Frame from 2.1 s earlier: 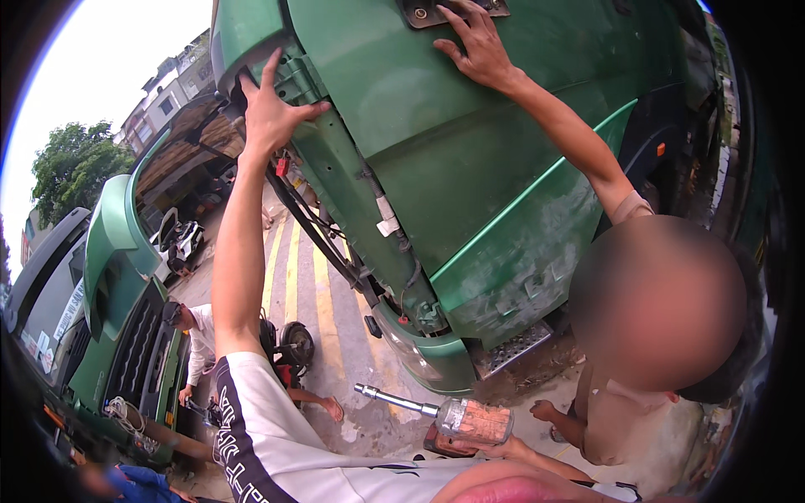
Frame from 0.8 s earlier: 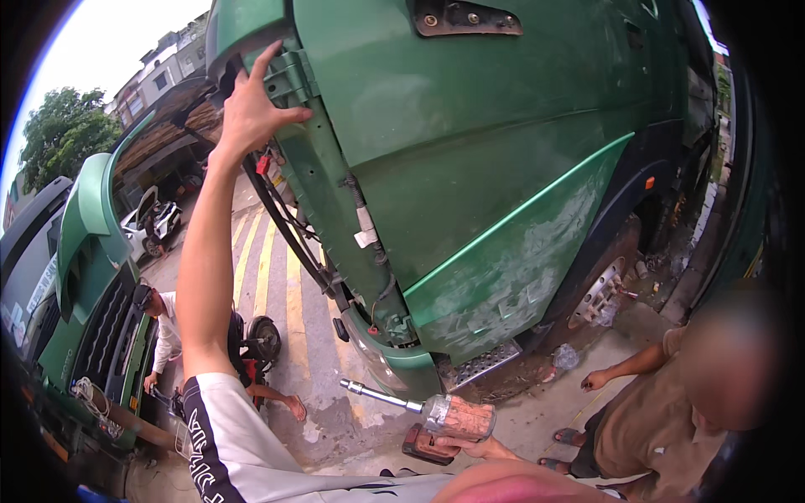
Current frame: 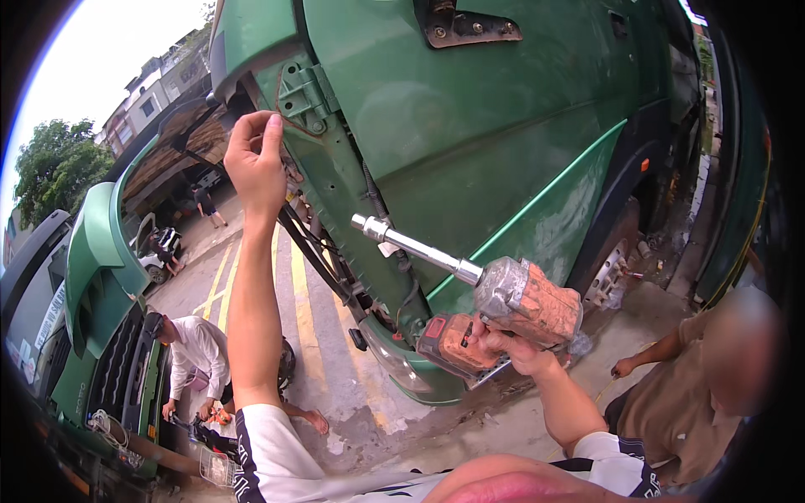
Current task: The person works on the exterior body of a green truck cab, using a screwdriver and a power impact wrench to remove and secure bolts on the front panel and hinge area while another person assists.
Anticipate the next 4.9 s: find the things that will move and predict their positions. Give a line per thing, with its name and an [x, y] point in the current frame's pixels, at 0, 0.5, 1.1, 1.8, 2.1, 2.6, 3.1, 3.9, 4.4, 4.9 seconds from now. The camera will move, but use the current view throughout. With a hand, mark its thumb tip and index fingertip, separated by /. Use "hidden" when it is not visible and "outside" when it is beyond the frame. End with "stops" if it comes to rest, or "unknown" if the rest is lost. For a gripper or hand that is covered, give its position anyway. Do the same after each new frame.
orange cordless impact wrench: [513, 306] [526, 356] [450, 425] outside outside outside stops
left hand: [277, 118]/[279, 119] [240, 103]/[243, 99] [475, 398]/[492, 409] outside [457, 455]/[453, 455] [470, 403]/[468, 401] [441, 358]/[436, 355] [452, 363]/[449, 359] [446, 360]/[444, 355] [456, 356]/[455, 348]
right hand: [480, 339]/[477, 330] [506, 390]/[498, 382] [474, 455]/[488, 442] outside outside outside outside outside outside outside

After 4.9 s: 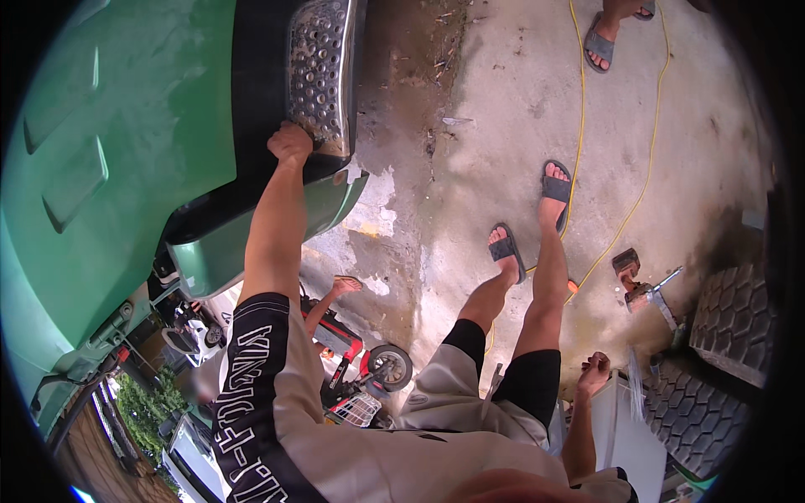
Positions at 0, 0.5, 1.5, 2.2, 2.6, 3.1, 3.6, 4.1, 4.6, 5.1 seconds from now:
small metal bolt: hidden [348, 360] hidden hidden hidden hidden hidden hidden [133, 381] hidden
left hand: [301, 135]/[290, 129] [330, 350]/[343, 341] unknown
right hand: [597, 353]/[596, 354] [367, 384]/[361, 369] unknown

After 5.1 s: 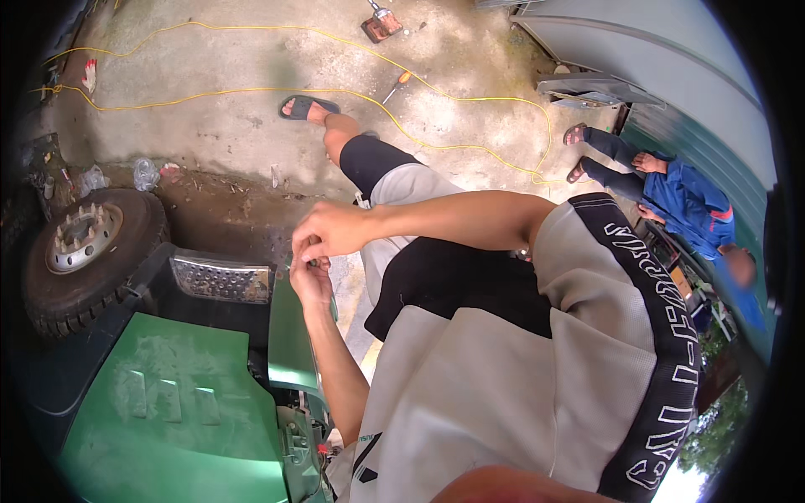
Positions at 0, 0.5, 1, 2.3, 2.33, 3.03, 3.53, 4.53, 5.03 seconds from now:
orange-handled screwdriver: [399, 83] [406, 87] [414, 74] hidden hidden hidden hidden hidden hidden
left hand: [295, 246]/[310, 246] [369, 210]/[370, 223] [375, 187]/[384, 201] unknown
right hand: [310, 248]/[306, 241] [407, 76]/[416, 84] [413, 85]/[413, 78] unknown

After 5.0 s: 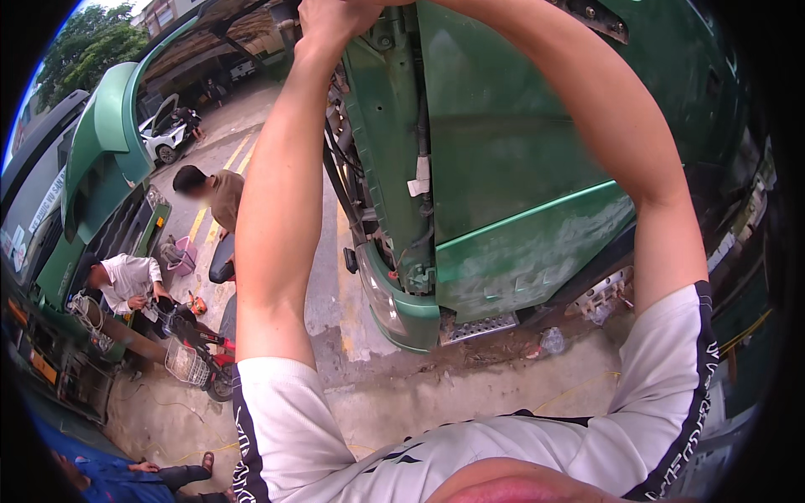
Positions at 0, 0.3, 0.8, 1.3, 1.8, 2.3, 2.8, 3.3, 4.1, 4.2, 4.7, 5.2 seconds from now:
orange-handled screwdriver: outside outside outside outside outside outside outside [448, 16] [312, 63] [325, 38] [337, 57] [346, 1]
small metal bolt: hidden hidden hidden hidden hidden hidden [326, 9] [306, 29] [273, 68] [309, 52] [373, 13] hidden
left hand: outside outside outside [355, 8]/outside outside outside outside [308, 63]/[333, 79] [253, 61]/[298, 55] [302, 51]/[338, 51] [375, 25]/[371, 28] [368, 9]/outside

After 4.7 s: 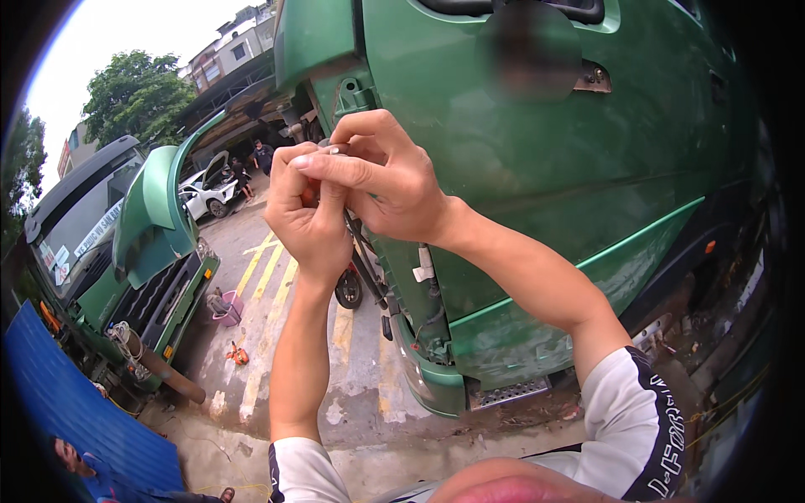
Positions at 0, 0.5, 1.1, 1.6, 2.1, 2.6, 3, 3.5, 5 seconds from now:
orange-handled screwdriver: [309, 191] [307, 141] [288, 91] [352, 30] [308, 117] [304, 120] [302, 90] [359, 42] [296, 81]
left hand: [335, 158]/[334, 158] [330, 142]/[267, 105] [306, 85]/[264, 73] [382, 41]/[364, 1] [319, 120]/[290, 109] [319, 117]/[278, 111] [323, 88]/[283, 63] [377, 50]/[370, 18] [319, 71]/[304, 58]
right hand: [328, 178]/[306, 170] [360, 7]/[376, 5] [354, 23]/[360, 21] [352, 25]/[358, 20] [354, 22]/[361, 19] [353, 27]/[357, 23] [352, 27]/[358, 23] [357, 29]/[358, 27] [359, 30]/[368, 29]

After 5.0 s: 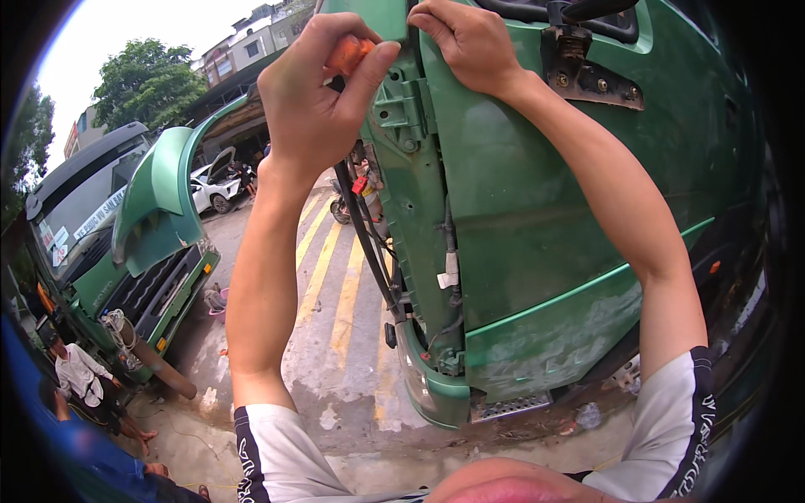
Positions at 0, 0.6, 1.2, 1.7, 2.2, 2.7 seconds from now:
orange-handled screwdriver: [357, 54] [283, 125] [226, 232] [212, 245] [224, 247] [293, 296]
small metal bolt: hidden [401, 37] [395, 64] hidden hidden hidden
left hand: [384, 48]/[369, 30] [282, 116]/[252, 104] [215, 237]/[186, 225] [196, 257]/[170, 240] [203, 256]/[184, 238] [275, 300]/[261, 289]
right hand: [419, 17]/[425, 18] [400, 35]/[389, 26] [409, 60]/[398, 61] [416, 66]/[403, 67] [410, 64]/[411, 62] [401, 51]/[400, 48]

